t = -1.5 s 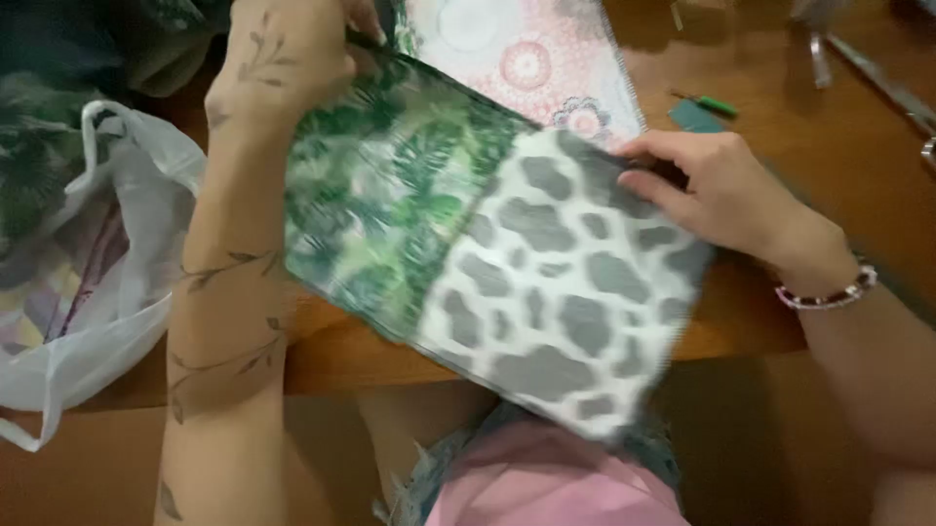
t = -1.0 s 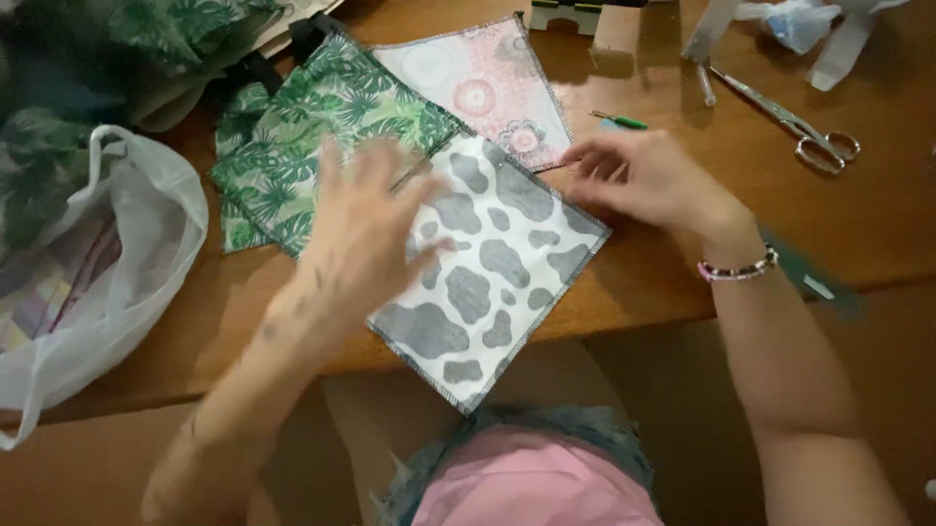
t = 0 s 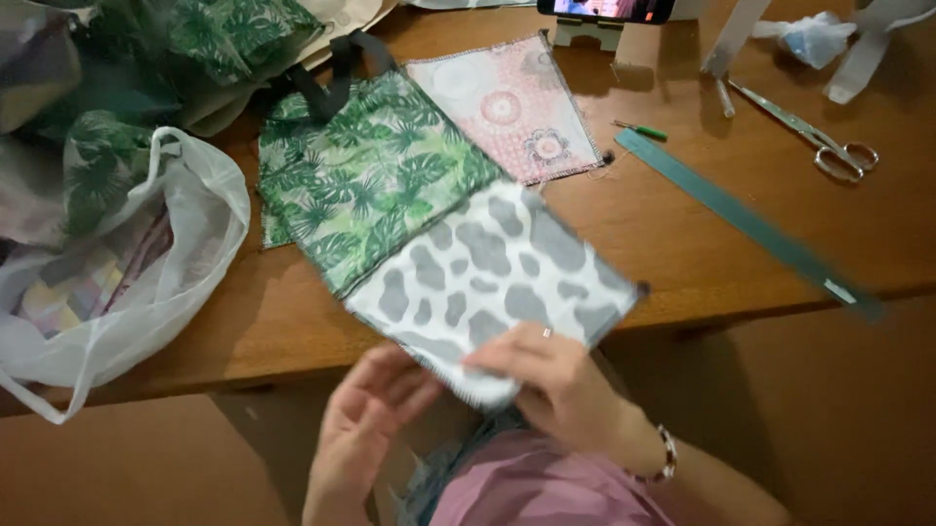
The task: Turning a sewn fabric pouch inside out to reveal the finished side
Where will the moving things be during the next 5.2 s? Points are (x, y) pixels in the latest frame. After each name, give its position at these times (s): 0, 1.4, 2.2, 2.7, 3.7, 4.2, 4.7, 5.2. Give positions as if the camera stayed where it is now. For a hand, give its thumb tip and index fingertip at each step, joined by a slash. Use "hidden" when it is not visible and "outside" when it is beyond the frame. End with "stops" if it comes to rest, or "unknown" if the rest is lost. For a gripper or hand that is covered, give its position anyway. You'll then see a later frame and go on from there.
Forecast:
green leaf and cow print fabric pouch: (439, 234) (528, 367) (513, 361) (516, 364) (520, 366) (500, 368) (509, 359) (526, 353)
left hand: (373, 403)/(407, 356) (499, 393)/(498, 388) (482, 365)/(498, 371) (471, 371)/(481, 384) (484, 403)/(503, 411) (472, 390)/(492, 393) (473, 376)/(472, 394) (423, 397)/(444, 387)
right hand: (522, 377)/(467, 361) (510, 394)/(522, 374) (490, 357)/(516, 362) (490, 390)/(506, 384) (515, 403)/(517, 398) (502, 396)/(507, 379) (499, 398)/(508, 377) (560, 392)/(574, 372)

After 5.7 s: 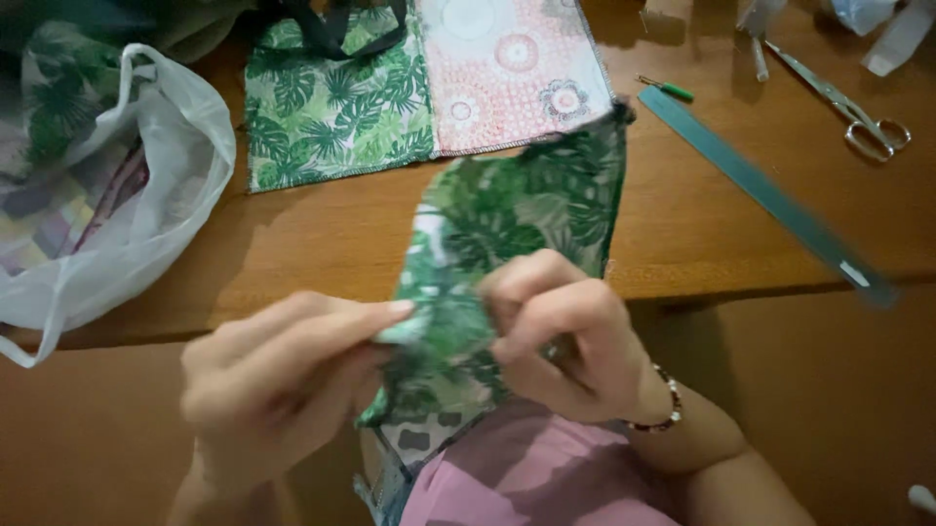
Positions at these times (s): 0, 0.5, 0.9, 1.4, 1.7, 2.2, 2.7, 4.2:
green leaf and cow print fabric pouch: (483, 278) (395, 241) (466, 318) (488, 319) (484, 326) (491, 333) (494, 355) (473, 367)
left hand: (387, 344)/(400, 314) (251, 462)/(244, 329) (406, 291)/(406, 280) (452, 307)/(456, 300) (467, 320)/(470, 300) (485, 336)/(489, 310) (448, 358)/(470, 353) (479, 357)/(458, 325)
right hand: (502, 354)/(509, 352) (387, 351)/(375, 317) (513, 296)/(498, 294) (530, 303)/(503, 298) (541, 320)/(528, 273) (514, 338)/(498, 324) (549, 421)/(580, 392) (503, 355)/(501, 340)

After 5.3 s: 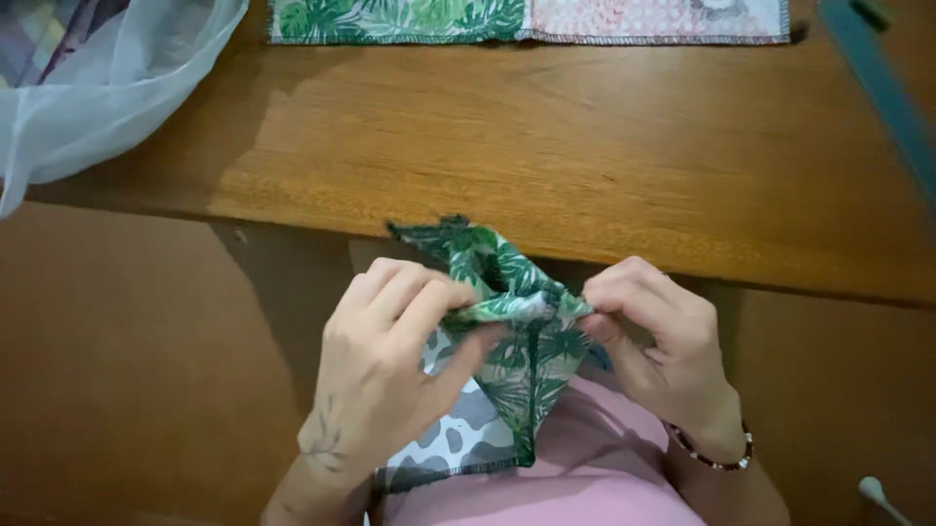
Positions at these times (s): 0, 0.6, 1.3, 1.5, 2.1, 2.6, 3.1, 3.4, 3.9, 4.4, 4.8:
green leaf and cow print fabric pouch: (497, 358) (501, 373) (491, 391) (522, 381) (517, 389) (496, 388) (495, 391) (487, 391) (481, 385) (504, 390) (516, 385)
left hand: (492, 319)/(468, 302) (549, 344)/(553, 317) (547, 332)/(538, 313) (557, 342)/(528, 340) (537, 359)/(523, 343) (547, 340)/(546, 328) (554, 346)/(549, 338) (548, 361)/(549, 340) (545, 336)/(532, 320) (538, 353)/(543, 338) (552, 358)/(551, 345)
right hand: (588, 319)/(581, 316) (580, 334)/(580, 316) (574, 324)/(572, 314) (590, 326)/(587, 312) (561, 349)/(566, 332) (580, 319)/(581, 313) (561, 340)/(559, 323) (557, 332)/(559, 315) (552, 324)/(552, 309) (555, 344)/(547, 323) (572, 355)/(556, 340)

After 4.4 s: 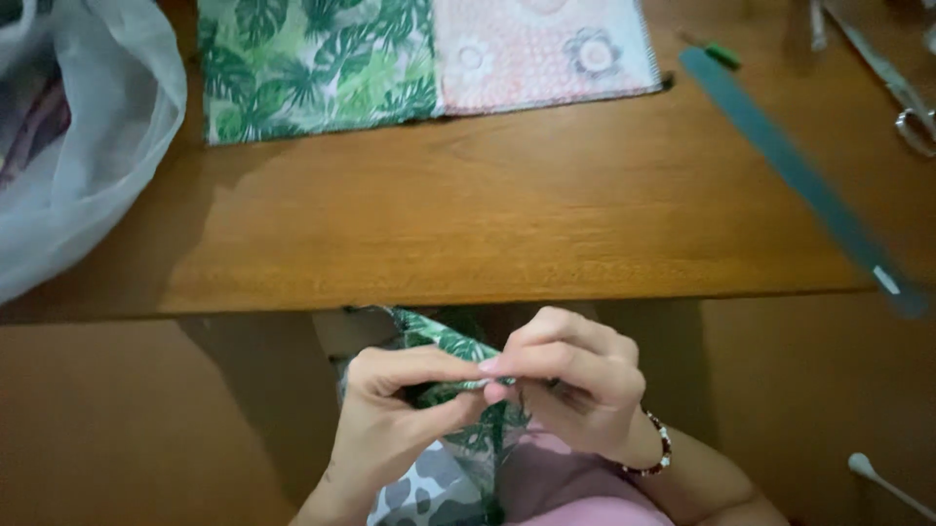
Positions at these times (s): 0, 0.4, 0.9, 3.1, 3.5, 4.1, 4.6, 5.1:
green leaf and cow print fabric pouch: (461, 435) (471, 429) (471, 434) (475, 428) (477, 421) (478, 426) (452, 436) (465, 427)
left hand: (492, 394)/(493, 379) (504, 397)/(499, 385) (521, 410)/(519, 392) (507, 401)/(502, 391) (506, 391)/(504, 386) (504, 406)/(503, 392) (507, 399)/(500, 391) (519, 400)/(507, 390)
right hand: (498, 384)/(488, 366) (513, 392)/(498, 381) (527, 388)/(514, 374) unknown

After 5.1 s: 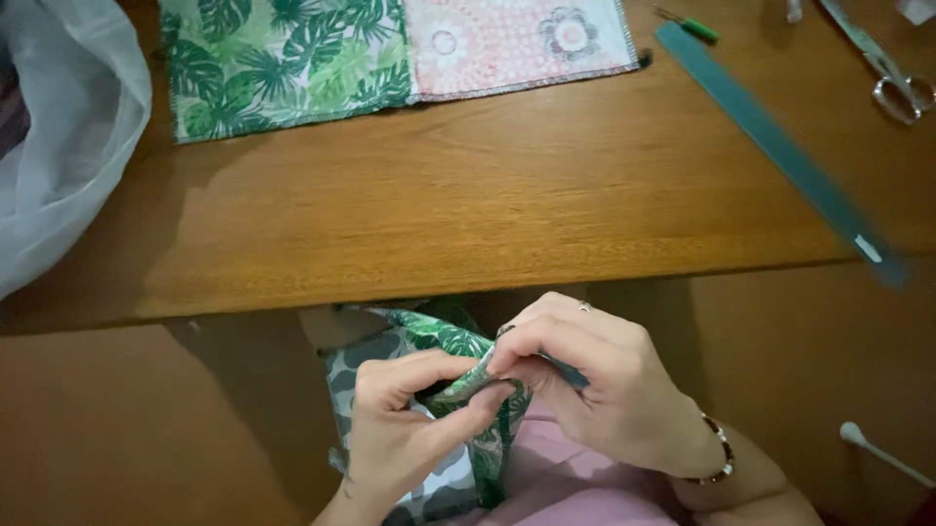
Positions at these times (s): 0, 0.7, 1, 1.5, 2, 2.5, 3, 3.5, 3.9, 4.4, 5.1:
green leaf and cow print fabric pouch: (453, 416) (435, 415) (437, 415) (444, 415) (452, 417) (454, 416) (450, 420) (450, 423) (462, 422) (466, 424) (396, 389)
left hand: (508, 387)/(495, 378) (493, 376)/(487, 360) (492, 378)/(484, 358) (493, 372)/(485, 358) (484, 359)/(474, 348) (489, 360)/(478, 356) (486, 361)/(486, 352) (479, 379)/(493, 374) (512, 403)/(510, 407) (488, 394)/(485, 398) (491, 472)/(523, 471)
right hand: (502, 361)/(499, 367) (517, 378)/(529, 366) (516, 377)/(532, 367) (515, 379)/(526, 370) (503, 373)/(509, 370) (507, 366)/(536, 371) (512, 363)/(533, 363) (514, 390)/(546, 380) (514, 413)/(546, 411) (519, 407)/(542, 374) (409, 385)/(398, 296)

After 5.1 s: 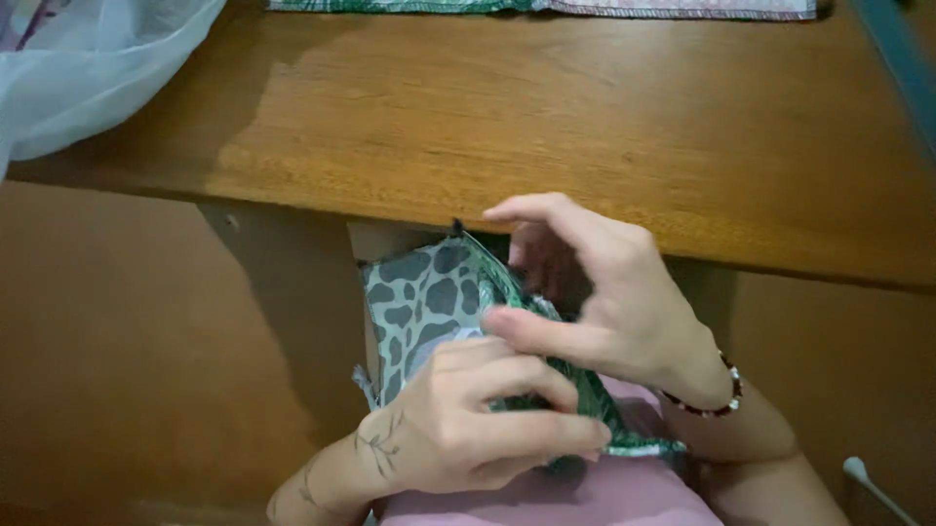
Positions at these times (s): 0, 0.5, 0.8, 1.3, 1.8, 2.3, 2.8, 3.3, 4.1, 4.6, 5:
green leaf and cow print fabric pouch: (475, 321) (514, 320) (520, 335) (508, 375) (516, 379) (518, 374) (495, 359) (471, 350) (511, 362) (516, 356) (520, 361)
left hand: (573, 431)/(602, 437) (535, 475)/(551, 476) (512, 390)/(496, 384) (493, 299)/(486, 248) (533, 345)/(509, 316) (555, 361)/(522, 333) (448, 340)/(472, 319) (465, 294)/(476, 280) (513, 284)/(525, 266) (520, 281)/(518, 267) (527, 295)/(531, 280)
right hand: (487, 320)/(489, 223) (561, 171)/(566, 143) (547, 200)/(554, 184) (537, 273)/(544, 234) (530, 335)/(534, 293) (546, 318)/(576, 305) (540, 338)/(556, 327) (530, 290)/(520, 276) (545, 324)/(569, 273) (631, 377)/(617, 367) (650, 283)/(636, 266)

